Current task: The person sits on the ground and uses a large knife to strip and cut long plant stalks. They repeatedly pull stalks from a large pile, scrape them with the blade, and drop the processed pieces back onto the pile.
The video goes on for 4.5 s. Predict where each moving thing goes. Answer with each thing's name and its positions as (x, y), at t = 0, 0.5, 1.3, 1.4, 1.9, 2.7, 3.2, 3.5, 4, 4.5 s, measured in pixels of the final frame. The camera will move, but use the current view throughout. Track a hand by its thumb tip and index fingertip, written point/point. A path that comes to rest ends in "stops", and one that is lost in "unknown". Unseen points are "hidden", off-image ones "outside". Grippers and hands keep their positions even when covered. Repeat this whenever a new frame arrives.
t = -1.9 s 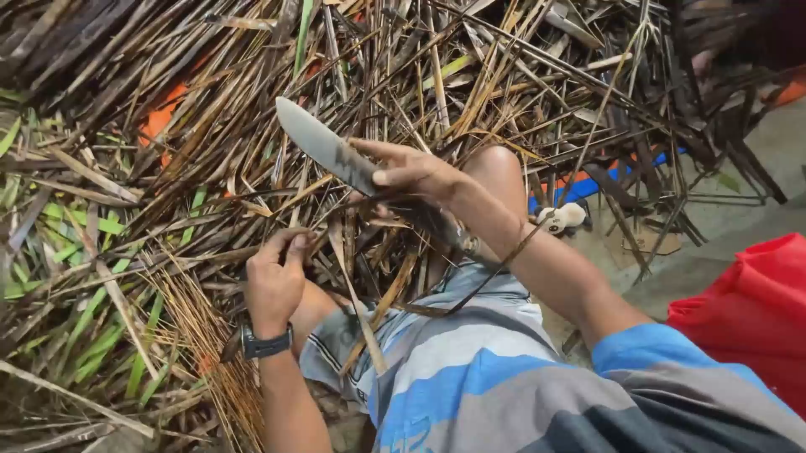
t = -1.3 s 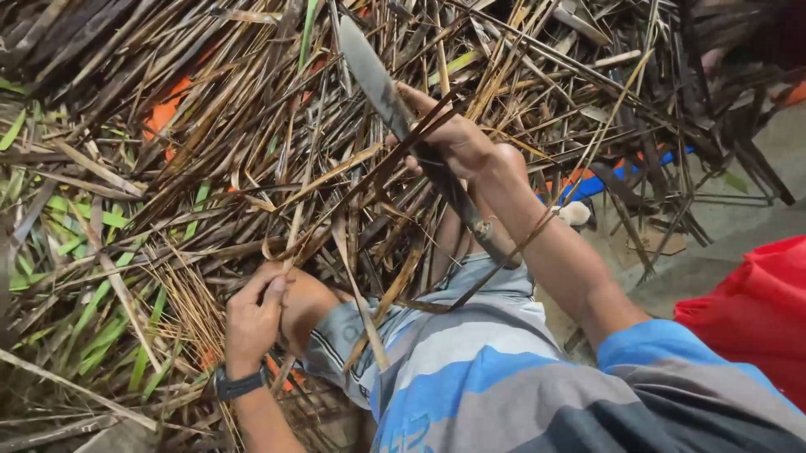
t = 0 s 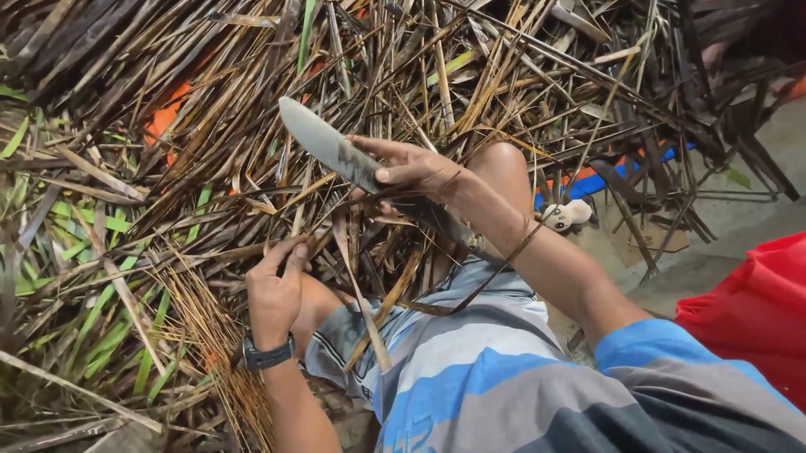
large machete knife: (378, 177) (432, 142) (474, 98) (473, 100) (521, 95) (378, 184) (366, 191) (366, 195) (425, 137) (390, 165)
thin brown palm leaf rib: (350, 205) (365, 192) (281, 228) (247, 252) hidden hidden hidden hidden hidden hidden
dry brown palm leaflet: hidden hidden hidden hidden hidden (369, 222) (337, 191) (343, 141) (384, 165) (366, 175)
long curved brown leaf strip: (518, 249) (530, 242) (547, 234) (548, 233) (562, 246) (536, 256) (530, 262) (542, 260) (537, 240) (517, 248)
left hand: (299, 246)/(308, 240) (277, 302)/(287, 296) (146, 371)/(160, 367) (160, 348)/(164, 342) (171, 271)/(174, 270) (334, 263)/(350, 239) (335, 202)/(332, 183) (326, 198)/(343, 203) (317, 229)/(339, 233) (332, 235)/(350, 206)
right hand: (378, 181)/(346, 142) (425, 137)/(406, 74) (466, 78)/(469, 26) (464, 78)/(476, 32) (546, 34)/outside (363, 166)/(345, 138) (351, 178)/(333, 153) (354, 182)/(338, 168) (407, 103)/(404, 114) (382, 162)/(361, 123)

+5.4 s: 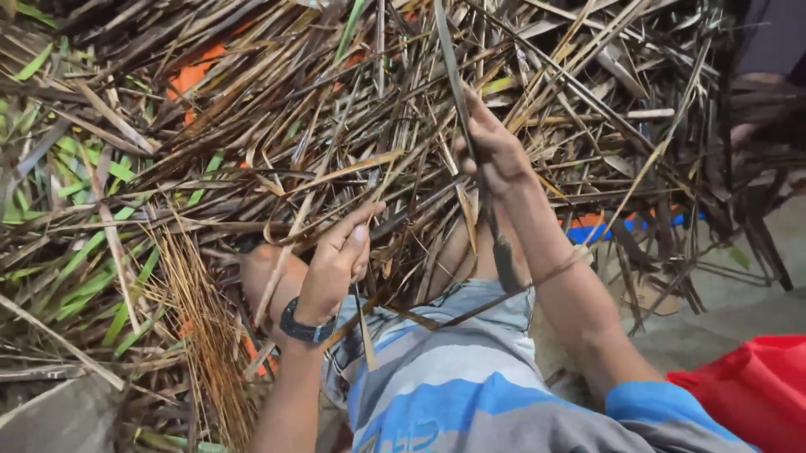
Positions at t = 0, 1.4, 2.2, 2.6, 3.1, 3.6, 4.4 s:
large machete knife: (472, 145) (467, 166) (524, 197) (518, 201) (523, 168) (536, 144) (531, 152)
long curved brown leaf strip: (554, 272) (578, 289) (616, 276) hidden hidden hidden hidden
left hand: (361, 226)/(381, 204) (418, 315)/(418, 272) (494, 303)/(480, 287) (509, 296)/(507, 291) (371, 125)/(377, 124) (259, 58)/(240, 49) (193, 9)/(182, 6)
right hand: (467, 120)/(463, 88) (463, 146)/(454, 144) (528, 135)/(514, 139) (525, 138)/(506, 136) (535, 101)/(515, 100) (546, 109)/(518, 112) (542, 103)/(521, 102)

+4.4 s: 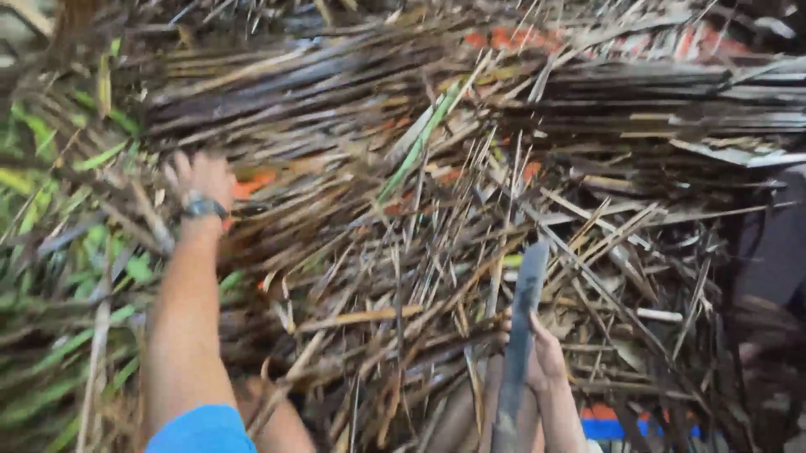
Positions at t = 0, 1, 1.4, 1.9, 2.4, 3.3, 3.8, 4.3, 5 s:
large machete knife: (516, 359) (513, 365) (498, 383) (441, 401) (441, 393) (437, 381) (535, 295) (485, 320) (447, 331)
yellow-green palm leaflet: hidden outside (388, 199) (509, 257) (511, 291) (491, 235) (518, 269) (503, 245) (488, 268)
left hand: (232, 176)/(224, 170) outside (353, 360)/(362, 352) (408, 374)/(414, 358) (409, 375)/(428, 366) (400, 363)/(387, 383) (396, 406)/(400, 387) (415, 356)/(420, 355) (408, 360)/(420, 348)
right hand: (529, 312)/(510, 306) (527, 318)/(516, 302) (505, 349)/(496, 334) (429, 373)/(427, 398) (435, 380)/(443, 415) (435, 372)/(419, 338) (532, 278)/(523, 272) (482, 318)/(479, 275) (455, 342)/(443, 301)

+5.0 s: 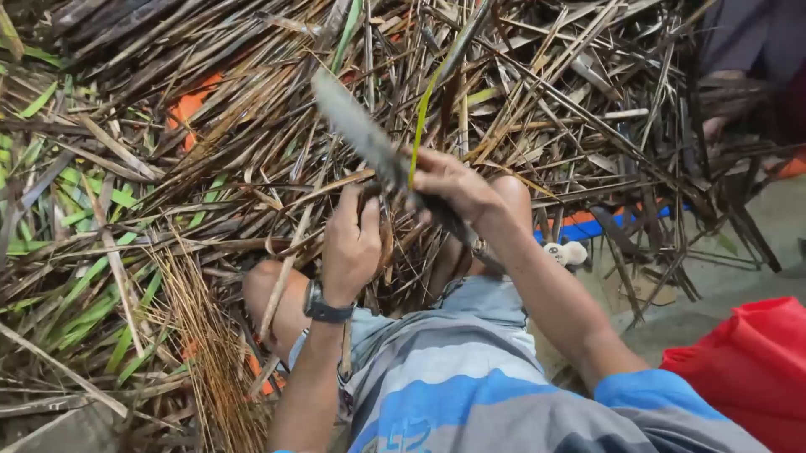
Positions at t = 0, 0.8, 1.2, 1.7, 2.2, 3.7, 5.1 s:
large machete knife: (405, 176) (499, 135) (424, 176) (424, 172) (428, 169) (474, 128) (436, 151)
yellow-green palm leaflet: (428, 94) (506, 141) (461, 105) (461, 109) (433, 104) (496, 167) (461, 177)
left hand: (366, 203)/(379, 194) (336, 248)/(344, 247) (359, 195)/(367, 200) (350, 206)/(362, 197) (340, 220)/(354, 212) (305, 260)/(315, 241) (371, 199)/(385, 203)
right hand: (414, 182)/(396, 149) (504, 83)/(505, 58) (414, 163)/(401, 135) (419, 166)/(405, 131) (421, 165)/(415, 128) (463, 116)/(467, 80) (432, 140)/(423, 113)

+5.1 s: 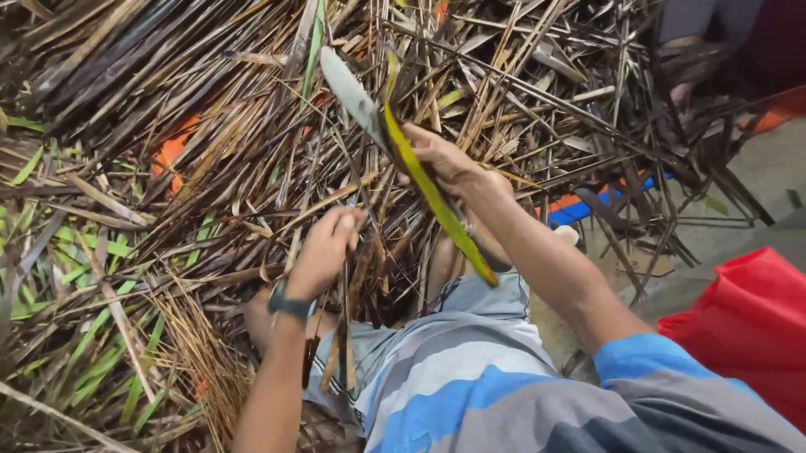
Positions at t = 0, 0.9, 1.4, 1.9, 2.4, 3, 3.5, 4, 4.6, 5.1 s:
large machete knife: (405, 161) (481, 100) (476, 79) (428, 129) (373, 185) (344, 233) (377, 193) (389, 193) (402, 182) (409, 173)
yellow-green palm leaflet: (426, 182) (488, 144) (391, 189) (350, 159) stops
thin palm leaf midrib: hidden hidden (332, 216) (353, 219) (333, 230) (324, 243) (340, 237) (343, 240) (345, 245) (350, 239)
left hand: (349, 216)/(364, 217) (219, 359)/(236, 359) (283, 318)/(299, 316) (286, 313)/(300, 308) (290, 279)/(304, 272) (297, 277)/(309, 266) (297, 304)/(310, 300) (280, 320)/(297, 320) (272, 336)/(289, 340) (284, 330)/(296, 321)
right hand: (400, 152)/(387, 127) (474, 56)/(480, 41) (434, 101)/(435, 107) unknown

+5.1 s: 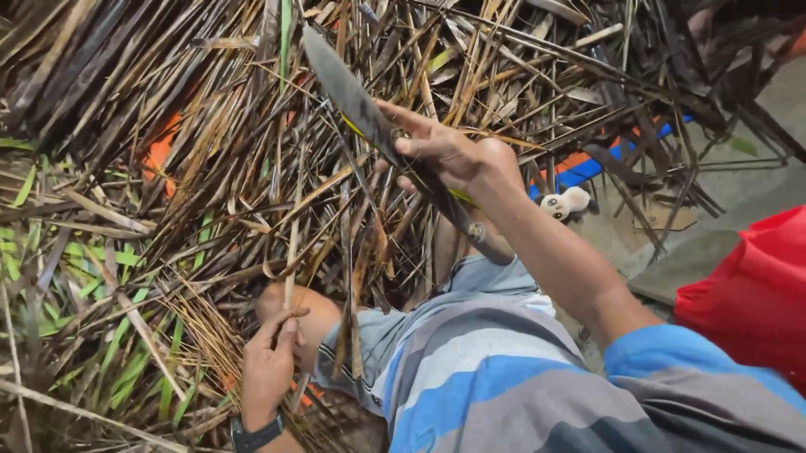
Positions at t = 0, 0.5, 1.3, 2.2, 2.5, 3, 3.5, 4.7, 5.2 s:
large machete knife: (399, 151) (386, 171) (447, 115) (361, 181) (365, 180) (359, 186) (419, 142) (353, 212) (355, 205)
thin palm leaf midrib: (346, 226) (341, 237) (314, 262) hidden hidden hidden hidden hidden hidden
tan-brown palm leaflet: hidden hidden (366, 248) (324, 184) (350, 203) (349, 186) (364, 181) (335, 219) (340, 223)
left hand: (294, 324)/(305, 312) (284, 329)/(297, 320) (219, 393)/(236, 397) (263, 265)/(270, 252) (318, 278)/(339, 258) (328, 208)/(340, 203) (304, 246)/(320, 258) (308, 255)/(327, 242) (306, 264)/(323, 247)
right hand: (398, 156)/(369, 105) (387, 170)/(353, 125) (435, 91)/(435, 37) (356, 180)/(335, 144) (358, 174)/(339, 148) (355, 183)/(340, 164) (398, 107)/(396, 115) (354, 209)/(331, 168) (356, 212)/(326, 169)

